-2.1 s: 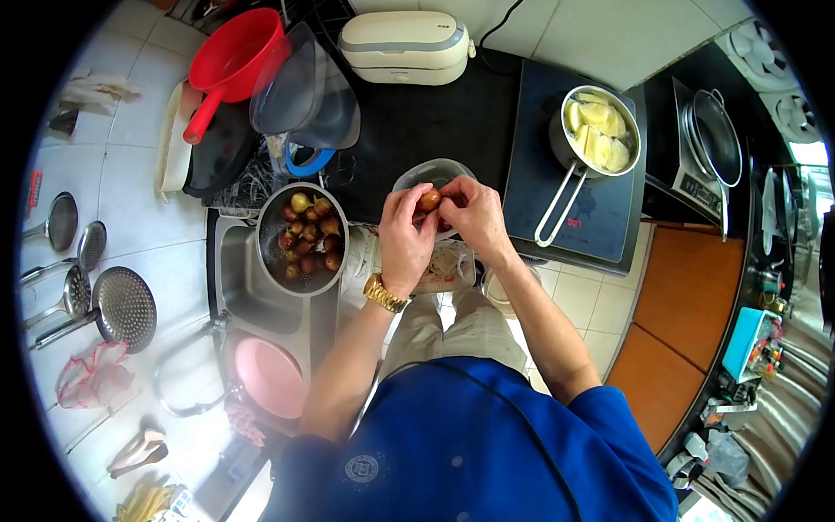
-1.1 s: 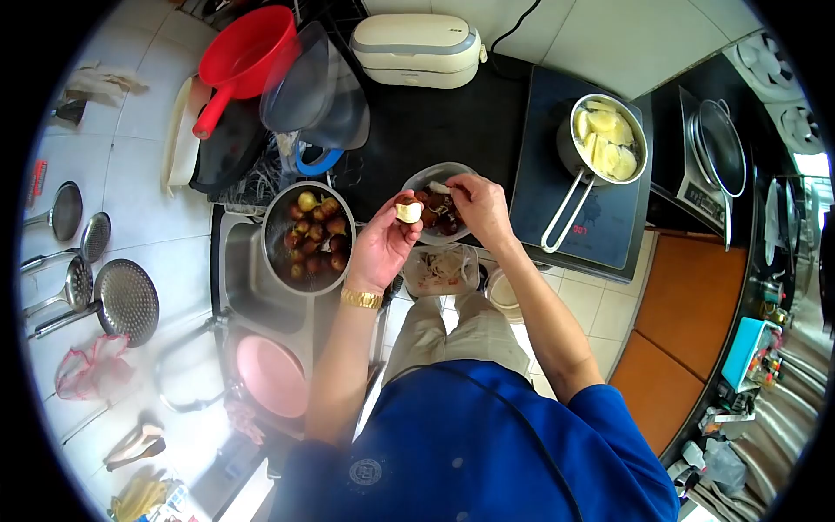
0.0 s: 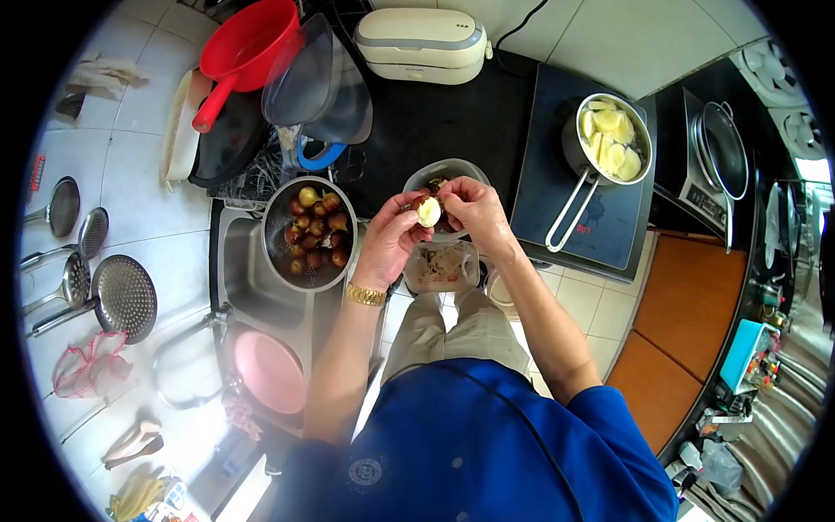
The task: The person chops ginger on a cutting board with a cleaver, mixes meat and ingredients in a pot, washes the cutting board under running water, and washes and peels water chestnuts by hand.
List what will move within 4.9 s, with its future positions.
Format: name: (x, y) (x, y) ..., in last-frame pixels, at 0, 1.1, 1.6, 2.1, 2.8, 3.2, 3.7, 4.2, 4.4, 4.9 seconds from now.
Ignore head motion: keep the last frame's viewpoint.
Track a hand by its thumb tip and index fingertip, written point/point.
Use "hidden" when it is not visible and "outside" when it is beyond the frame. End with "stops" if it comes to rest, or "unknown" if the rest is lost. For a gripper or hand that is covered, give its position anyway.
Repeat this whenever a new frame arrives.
right hand: (444, 199)/(439, 200) (438, 200)/(438, 193) (446, 187)/(444, 181) (434, 202)/(430, 191) (442, 194)/(440, 196) (451, 184)/(450, 181) (436, 201)/(432, 194) (438, 206)/(436, 199) stops

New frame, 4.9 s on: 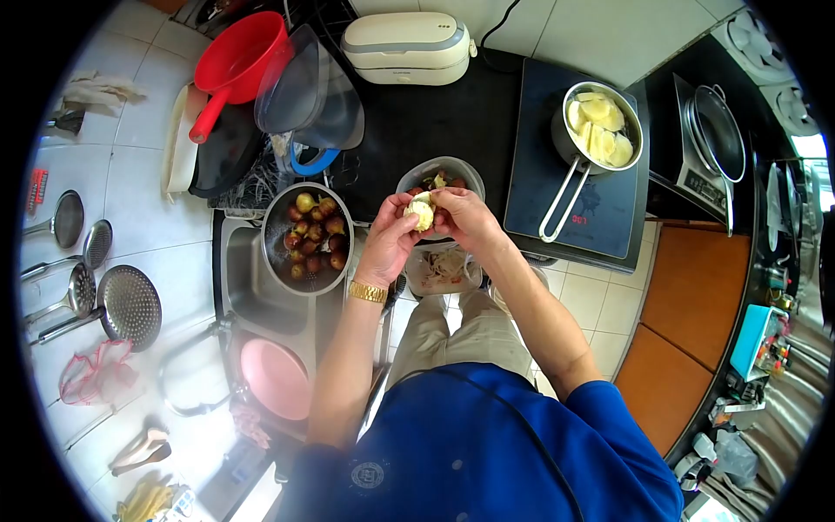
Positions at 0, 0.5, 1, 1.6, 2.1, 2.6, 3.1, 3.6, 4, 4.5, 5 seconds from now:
water chestnut: (417, 215) (419, 215) (408, 208) (418, 204) (420, 207) (410, 199) (421, 198) (414, 196) stops
left hand: (412, 215)/(410, 199) (412, 203)/(419, 195) (410, 205)/(413, 188) (433, 207)/(422, 187) (433, 209)/(425, 192) (398, 192)/(412, 179) (408, 190)/(422, 180) (405, 191)/(416, 178) (409, 193)/(418, 180) (397, 192)/(406, 177) (414, 193)/(416, 177)
right hand: (431, 193)/(424, 201) (430, 188)/(427, 194) (448, 178)/(444, 177) (433, 201)/(434, 193) (438, 197)/(437, 195) (442, 189)/(440, 182) (438, 186)/(439, 183) (436, 189)/(432, 187) (437, 187)/(435, 186) (442, 189)/(440, 184) (430, 200)/(431, 191)

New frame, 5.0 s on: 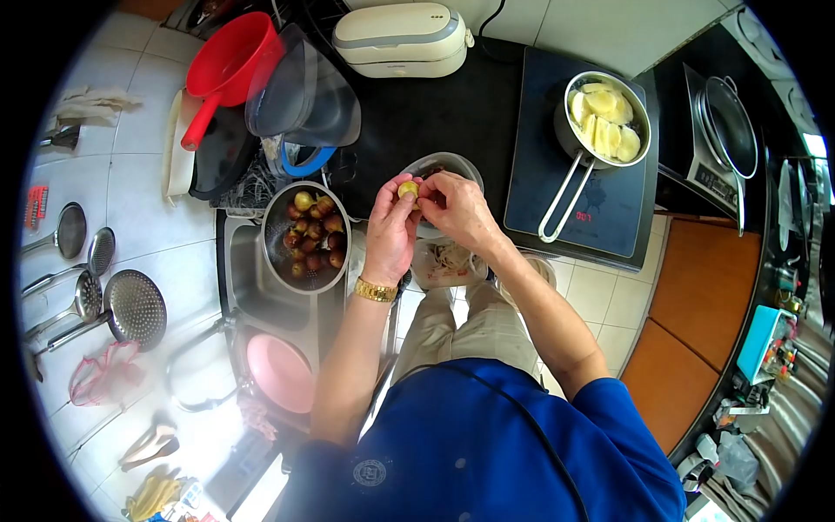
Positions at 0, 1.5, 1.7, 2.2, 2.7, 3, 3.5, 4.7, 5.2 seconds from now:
water chestnut: (408, 192) (406, 189) (406, 183) (601, 122) hidden hidden hidden hidden hidden
left hand: (407, 192)/(410, 176) (396, 186)/(401, 171) (395, 178)/(405, 163) (581, 123)/(588, 117) (422, 169)/(425, 160) (420, 204)/(426, 189) (412, 196)/(414, 189) (435, 211)/(430, 184) (441, 207)/(440, 186)
right hand: (423, 200)/(424, 190) (429, 207)/(435, 203) (441, 205)/(444, 198) (437, 223)/(439, 203) (460, 193)/(455, 185) (453, 190)/(445, 181) (440, 191)/(439, 184) (445, 199)/(444, 192) (451, 200)/(449, 192)

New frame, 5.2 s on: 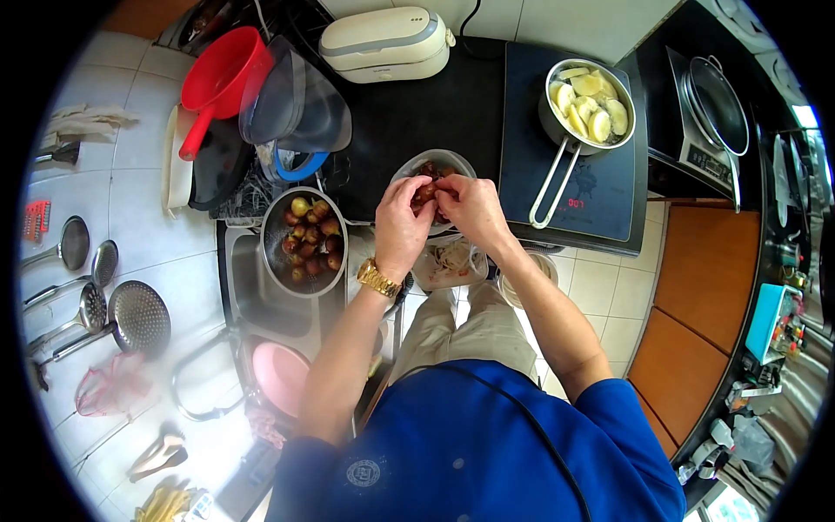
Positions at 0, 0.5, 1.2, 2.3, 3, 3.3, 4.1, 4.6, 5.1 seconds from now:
water chestnut: (424, 193) (422, 195) (408, 205) (415, 203) (411, 205) (413, 208) (402, 197) (411, 197) (410, 201)
left hand: (431, 201)/(428, 180) (429, 203)/(422, 183) (395, 203)/(406, 188) (399, 203)/(407, 189) (399, 197)/(406, 190) (406, 198)/(411, 191) (388, 193)/(399, 180) (408, 198)/(410, 182) (418, 204)/(415, 188)
right hand: (440, 194)/(438, 186) (439, 193)/(437, 189) (434, 187)/(431, 181) (425, 187)/(422, 187) (422, 193)/(418, 184) (421, 197)/(418, 189) (429, 185)/(429, 182) (427, 186)/(422, 179) (421, 191)/(420, 184)

